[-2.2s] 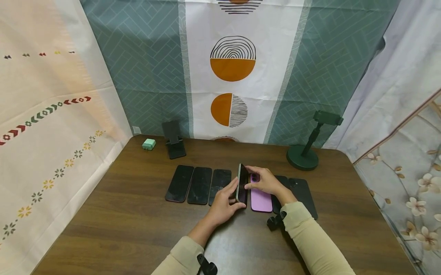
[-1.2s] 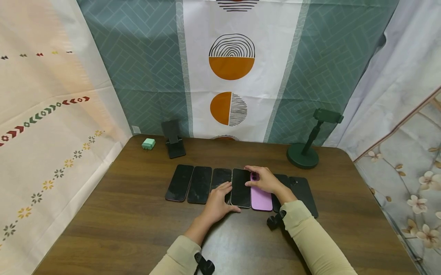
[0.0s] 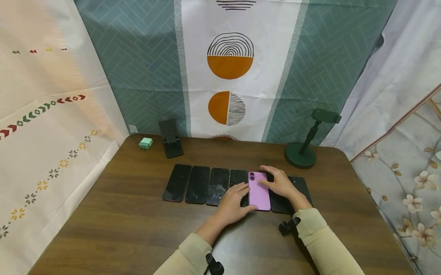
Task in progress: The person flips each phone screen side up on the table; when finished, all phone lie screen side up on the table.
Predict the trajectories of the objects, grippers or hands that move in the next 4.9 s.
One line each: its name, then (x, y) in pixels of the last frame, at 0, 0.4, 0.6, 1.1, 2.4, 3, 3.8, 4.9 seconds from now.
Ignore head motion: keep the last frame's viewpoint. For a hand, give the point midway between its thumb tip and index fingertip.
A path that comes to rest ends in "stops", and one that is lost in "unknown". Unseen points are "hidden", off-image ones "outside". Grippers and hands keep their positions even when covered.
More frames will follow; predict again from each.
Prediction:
left hand: (252, 198) (258, 201) (259, 201) (260, 202) (260, 200) (260, 197) (261, 196) (256, 193)

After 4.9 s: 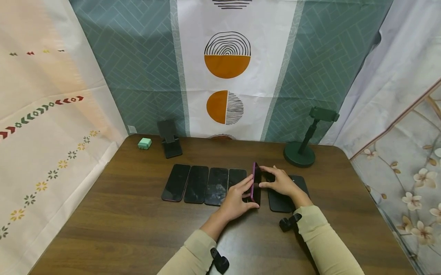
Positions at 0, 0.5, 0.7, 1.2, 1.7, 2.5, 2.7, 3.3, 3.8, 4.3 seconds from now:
left hand: (254, 193) (253, 195) (254, 197) (254, 200) (254, 201) (269, 200) (273, 200) (282, 204) stops
right hand: (258, 176) (259, 176) (260, 177) (260, 177) (260, 177) (275, 175) (277, 176) (279, 178) (281, 177) (283, 177)

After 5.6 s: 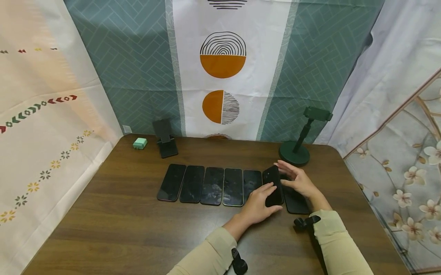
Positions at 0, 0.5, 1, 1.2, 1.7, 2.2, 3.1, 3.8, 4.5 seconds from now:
left hand: (278, 197) (277, 194) (276, 193) (275, 193) (272, 193) (270, 195) (268, 201) (275, 197) (286, 202)
right hand: (277, 172) (275, 175) (274, 175) (274, 176) (273, 176) (273, 176) (272, 178) (281, 174) (291, 177)

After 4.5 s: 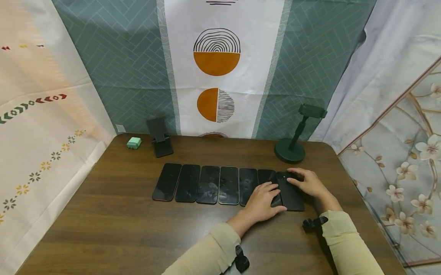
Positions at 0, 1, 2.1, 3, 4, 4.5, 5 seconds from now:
left hand: (282, 200) (293, 204) (293, 199) (290, 192) stops

